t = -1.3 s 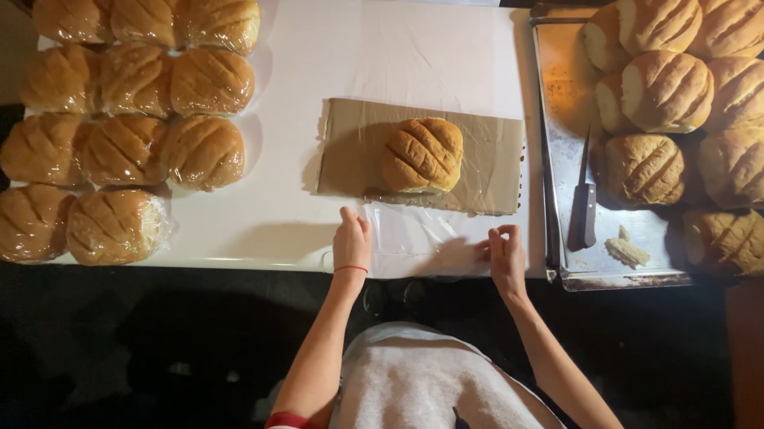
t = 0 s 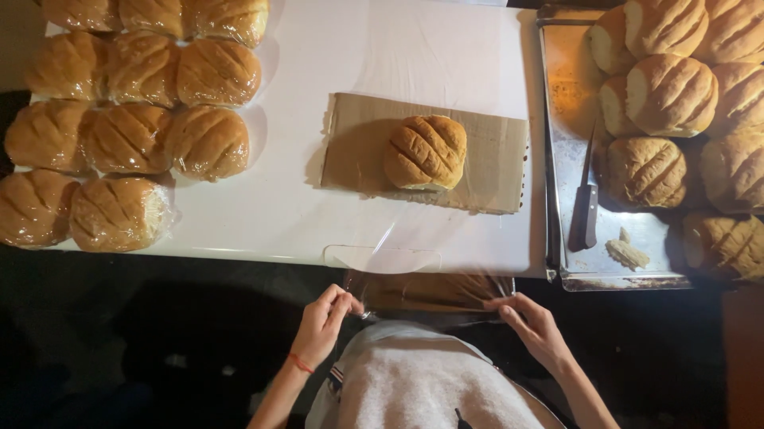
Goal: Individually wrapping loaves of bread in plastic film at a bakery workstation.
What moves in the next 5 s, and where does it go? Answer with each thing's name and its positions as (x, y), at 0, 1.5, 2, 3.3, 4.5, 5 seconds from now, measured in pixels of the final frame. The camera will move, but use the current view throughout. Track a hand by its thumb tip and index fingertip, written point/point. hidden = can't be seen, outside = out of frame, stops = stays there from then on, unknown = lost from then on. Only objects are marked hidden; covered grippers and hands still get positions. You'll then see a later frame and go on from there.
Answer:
scored bread loaf: (426, 153) (426, 153) (422, 173) (431, 176) (423, 184) (407, 193)
dark-handled knife: (587, 194) (587, 194) (587, 194) (589, 192) (611, 162) (581, 175)
clear plastic film sheet: (430, 280) (431, 159) (427, 177) (422, 180) (420, 183) (408, 185)
left hand: (349, 295)/(352, 306) (388, 112)/(386, 125) (372, 159)/(376, 169) (460, 168)/(439, 146) (458, 187)/(435, 157) (371, 152)/(372, 130)
right hand: (499, 314)/(489, 306) (481, 118)/(475, 126) (473, 163)/(470, 165) (576, 219)/(603, 199) (640, 186)/(617, 148) (567, 200)/(576, 175)

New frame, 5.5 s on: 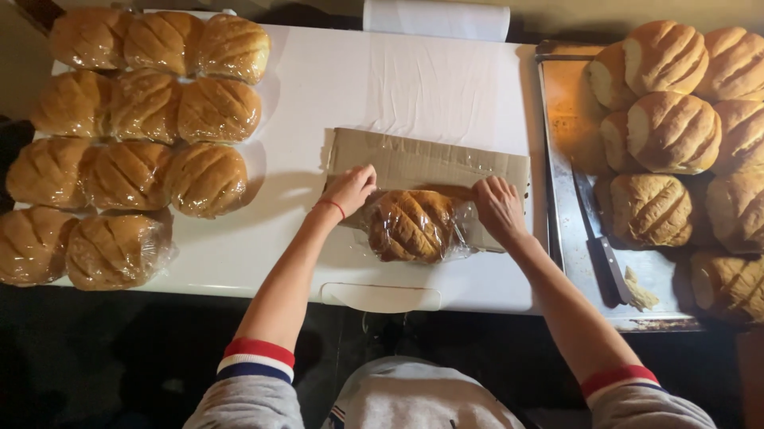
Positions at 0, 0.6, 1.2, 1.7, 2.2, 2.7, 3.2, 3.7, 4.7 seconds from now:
scored bread loaf: (413, 225) (417, 229) (404, 242) (373, 256) (367, 262) (363, 260) (415, 227) (456, 221) (445, 224)
clear plastic film sheet: (420, 214) (429, 227) (420, 242) (371, 249) (363, 255) (359, 261) (407, 228) (455, 221) (448, 215)
left hand: (374, 186)/(369, 182) (435, 213)/(433, 184) (440, 247)/(433, 219) (345, 232)/(347, 238) (331, 239)/(327, 248) (334, 225)/(348, 231) (363, 241)/(362, 218) (448, 209)/(451, 197) (433, 214)/(432, 207)
right hand: (477, 193)/(478, 192) (486, 246)/(491, 239) (448, 258)/(456, 232) (395, 226)/(396, 225) (379, 235)/(375, 233) (357, 275)/(349, 235) (434, 239)/(448, 204) (466, 221)/(476, 180) (479, 187)/(471, 192)

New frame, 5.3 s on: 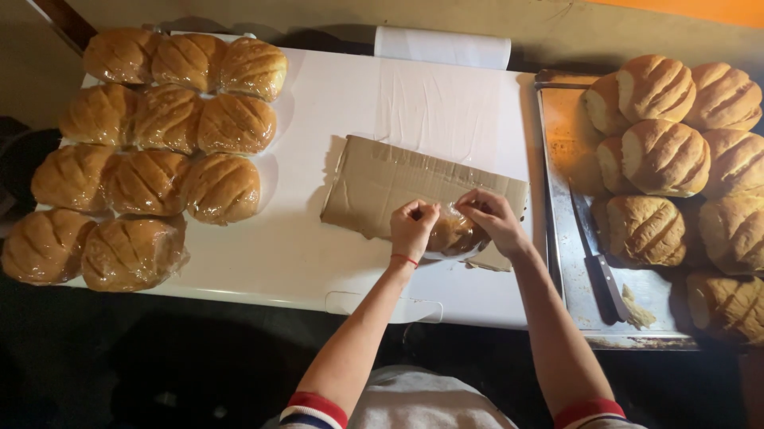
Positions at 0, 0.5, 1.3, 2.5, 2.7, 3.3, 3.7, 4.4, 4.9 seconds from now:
scored bread loaf: (452, 231) (460, 236) (436, 229) (443, 213) (454, 224) (446, 207) (432, 209) (244, 261) (223, 257)
clear plastic film sheet: (451, 224) (460, 233) (436, 229) (443, 213) (454, 224) (446, 207) (432, 209) (244, 261) (223, 257)
left hand: (436, 206)/(433, 219) (472, 254)/(471, 222) (446, 256)/(435, 198) (388, 205)/(422, 190) (401, 180)/(439, 182) (425, 225)/(410, 205) (382, 207)/(391, 194) (215, 266)/(218, 265) (217, 265)/(196, 277)
right hand: (467, 208)/(461, 205) (462, 215)/(454, 212) (435, 255)/(447, 203) (498, 222)/(497, 197) (494, 207)/(503, 167) (482, 214)/(496, 191) (466, 201)/(462, 175) (276, 252)/(284, 243) (253, 250)/(276, 245)

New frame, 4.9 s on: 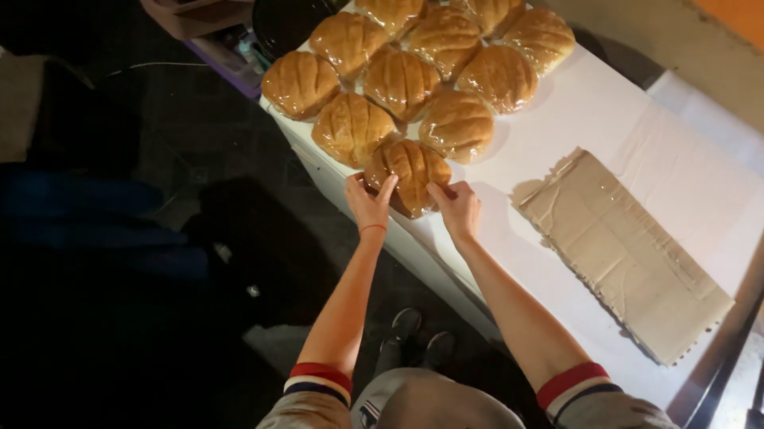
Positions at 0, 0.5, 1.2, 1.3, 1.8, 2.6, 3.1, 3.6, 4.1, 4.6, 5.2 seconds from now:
scored bread loaf: (407, 175) (388, 164) stops
clear plastic film sheet: (407, 175) (391, 164) stops
clear plastic film sheet: hidden (655, 166) (659, 185) (660, 183) (647, 188) (669, 177) (684, 171) (675, 264) (570, 311) (569, 275) (569, 275)
left hand: (394, 177)/(364, 174) (512, 169)/(505, 165) (580, 172)/(555, 146) (573, 173)/(548, 152) (571, 164)/(564, 159) (619, 145)/(597, 149) (618, 144)/(605, 148) (567, 256)/(555, 260) (475, 320)/(467, 324) (439, 323)/(437, 323) outside
right hand: (430, 186)/(442, 195) (683, 273)/(674, 271) (670, 247)/(681, 261) (669, 246)/(678, 257) (685, 246)/(684, 253) (707, 236)/(708, 241) (754, 228)/(728, 236) (737, 374)/(708, 374) (589, 412)/(578, 408) outside outside

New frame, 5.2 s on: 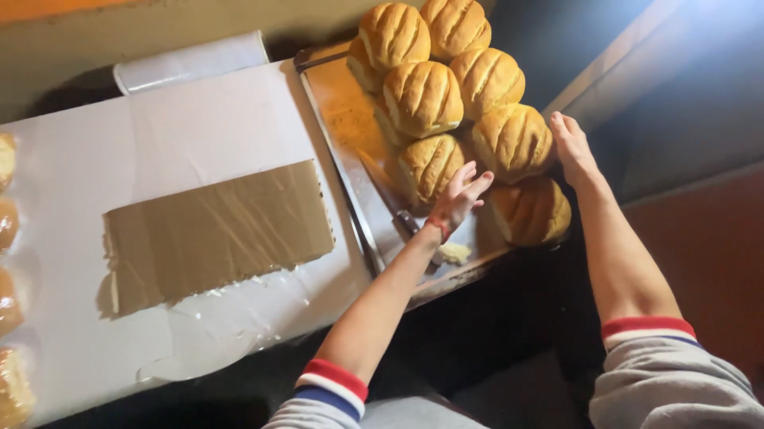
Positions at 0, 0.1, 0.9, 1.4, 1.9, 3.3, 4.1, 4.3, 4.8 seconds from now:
scored bread loaf: (512, 142) (513, 139) (503, 132) (486, 158) (358, 233) (234, 231) stops
clear plastic film sheet: (233, 268) (233, 268) (233, 268) (233, 268) (233, 268) (283, 281) (288, 319) (286, 321) (231, 225)
left hand: (488, 173)/(474, 161) (497, 158)/(477, 151) (498, 147)/(463, 134) (482, 145)/(459, 124) (326, 231)/(303, 214) (224, 304)/(207, 311) (233, 375)/(202, 331) (203, 383)/(212, 358) (161, 213)/(151, 216)
right hand: (554, 114)/(549, 116) (546, 100)/(538, 104) (517, 109)/(528, 106) (524, 160)/(528, 162) (395, 220)/(391, 203) (340, 274)/(348, 274) (358, 339)/(361, 334) (370, 315)/(367, 289) (295, 185)/(292, 172)

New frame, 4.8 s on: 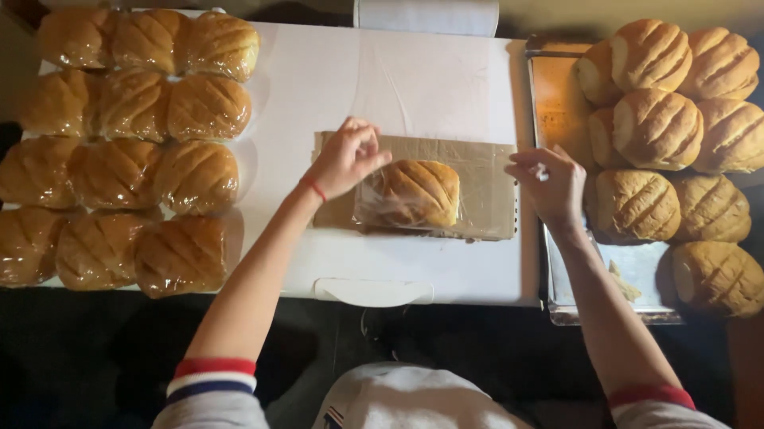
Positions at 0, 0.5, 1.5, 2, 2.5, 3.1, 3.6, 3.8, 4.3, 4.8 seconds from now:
scored bread loaf: (417, 194) (417, 194) (427, 212) (422, 214) (425, 206) (431, 206) (426, 206) (426, 207) (419, 221) (418, 225)
dark-handled knife: (586, 227) (586, 227) (586, 227) (586, 227) (586, 227) (610, 236) (410, 145) (477, 154) (601, 176) (591, 208)
clear plastic film sheet: (436, 185) (432, 180) (428, 207) (422, 212) (427, 206) (431, 205) (425, 205) (425, 206) (422, 210) (425, 216)
left hand: (388, 152)/(375, 151) (388, 132)/(388, 144) (371, 170)/(376, 180) (368, 195)/(363, 202) (361, 196)/(349, 193) (469, 200)/(447, 174) (466, 203)/(442, 173) (466, 205)/(442, 178) (462, 216)/(439, 186) (391, 178)/(387, 156)
right hand: (509, 170)/(512, 156) (482, 133)/(477, 143) (484, 180)/(482, 188) (475, 205)/(471, 212) (512, 230)/(521, 229) (609, 259)/(621, 250) (454, 150)/(405, 144) (535, 164)/(480, 150) (614, 220)/(605, 184) (490, 183)/(494, 164)

